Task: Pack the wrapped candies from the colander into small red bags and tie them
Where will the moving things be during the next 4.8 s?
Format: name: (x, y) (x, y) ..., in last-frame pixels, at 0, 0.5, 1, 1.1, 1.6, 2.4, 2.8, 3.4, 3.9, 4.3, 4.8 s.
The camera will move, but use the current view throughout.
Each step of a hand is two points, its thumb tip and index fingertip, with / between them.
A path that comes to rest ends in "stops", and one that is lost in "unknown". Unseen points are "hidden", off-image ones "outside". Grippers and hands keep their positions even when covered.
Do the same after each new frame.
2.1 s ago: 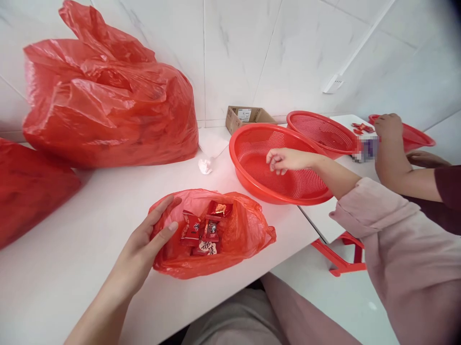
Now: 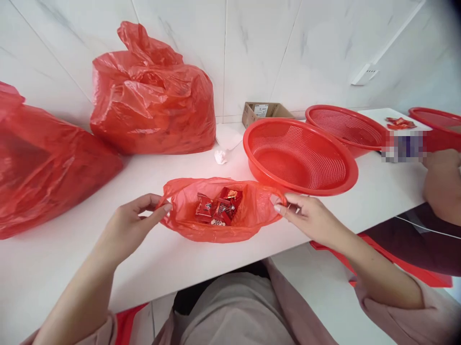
small red plastic bag with candies: (220, 210) (190, 199) (198, 204) (193, 211) (196, 201) (198, 216) (212, 210) (216, 236) (212, 219) (210, 233) (213, 235)
right hand: (278, 204)/(285, 213) (315, 32)/(318, 59) (186, 69)/(203, 77) (172, 72)/(182, 85) (215, 149)/(222, 154) (257, 186)/(257, 203) (269, 154)/(255, 163) (221, 200)/(212, 186) (235, 186)/(225, 181) (224, 211)/(213, 207) (224, 214)/(214, 214)

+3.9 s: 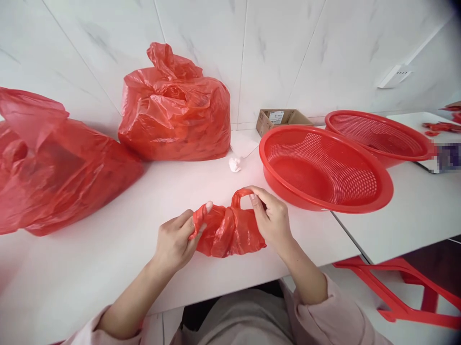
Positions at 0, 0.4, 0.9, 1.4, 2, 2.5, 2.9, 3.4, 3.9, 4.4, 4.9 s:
small red plastic bag with candies: (229, 232) (226, 246) (228, 248) (228, 248) (231, 240) (229, 240) (236, 237) (231, 230) (223, 249) (217, 252) (219, 212)
left hand: (198, 223)/(212, 203) (221, 234)/(239, 220) (219, 234)/(238, 223) (219, 236)/(233, 234) (213, 213)/(196, 186) (199, 211)/(180, 176) (241, 222)/(203, 173) (216, 237)/(229, 203) (216, 191)/(221, 200) (227, 200)/(223, 214) (223, 198)/(220, 197)
right hand: (253, 198)/(242, 192) (241, 223)/(229, 219) (240, 226)/(229, 225) (239, 226)/(231, 227) (259, 199)/(257, 214) (246, 202)/(247, 199) (222, 184)/(221, 196) (257, 147)/(266, 165) (238, 142)/(233, 131) (188, 179)/(185, 138) (236, 196)/(233, 192)

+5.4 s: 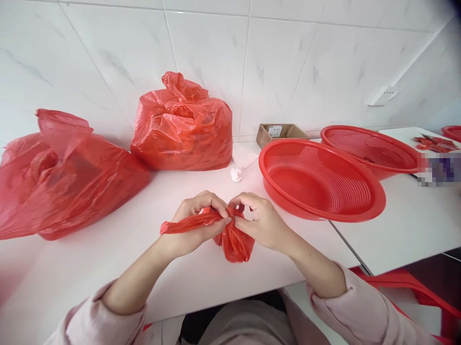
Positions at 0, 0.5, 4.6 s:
small red plastic bag with candies: (233, 236) (217, 239) hidden
left hand: (227, 218)/(223, 217) (223, 211)/(225, 208) outside
right hand: (233, 218)/(230, 214) (230, 218)/(230, 223) (235, 248)/(231, 249)

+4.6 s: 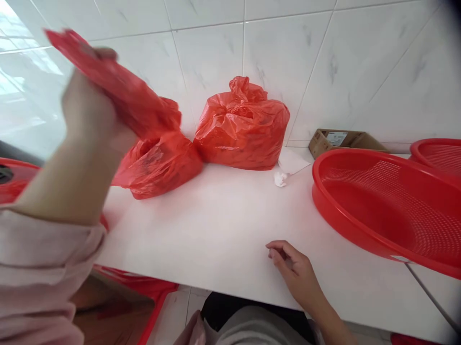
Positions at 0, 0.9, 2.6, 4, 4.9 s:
torn red plastic bag: (126, 91) (235, 219) (256, 223) (244, 230) (229, 220)
left hand: (111, 61)/(126, 73) (203, 183)/(205, 185) (200, 236)/(206, 226) (213, 219)/(213, 219) (224, 237)/(226, 235)
right hand: (273, 249)/(267, 249) (320, 231)/(310, 225) (327, 217)/(316, 227) (306, 217)/(310, 224) (265, 243)/(261, 230)

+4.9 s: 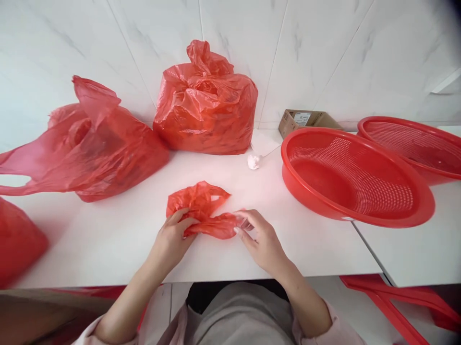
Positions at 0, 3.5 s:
large red bag of plastic bags: (97, 150) (88, 130)
left hand: (198, 229)/(201, 225) (43, 85)/(40, 86)
right hand: (239, 227)/(234, 216) (232, 225)/(227, 226)

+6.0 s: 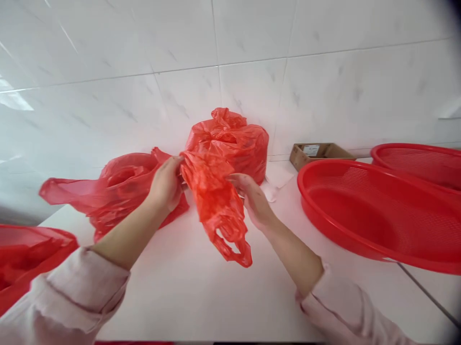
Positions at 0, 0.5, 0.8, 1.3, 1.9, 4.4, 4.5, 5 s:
empty small red plastic bag: (215, 196) (292, 223) (286, 245) (267, 239) (272, 243) (363, 261) (379, 245) hidden
empty red colander: (382, 211) (382, 211) (382, 211) (382, 211) (382, 211) (372, 203) (365, 193) (448, 179)
red colander with candies: (421, 165) (421, 165) (421, 165) (421, 165) (421, 165) outside outside hidden
left hand: (185, 159)/(185, 164) (239, 200)/(237, 198) (267, 233)/(265, 219) unknown
right hand: (239, 177)/(229, 177) (323, 231)/(315, 229) (304, 246)/(298, 247) (316, 239)/(314, 241) (361, 245)/(353, 240) outside unknown

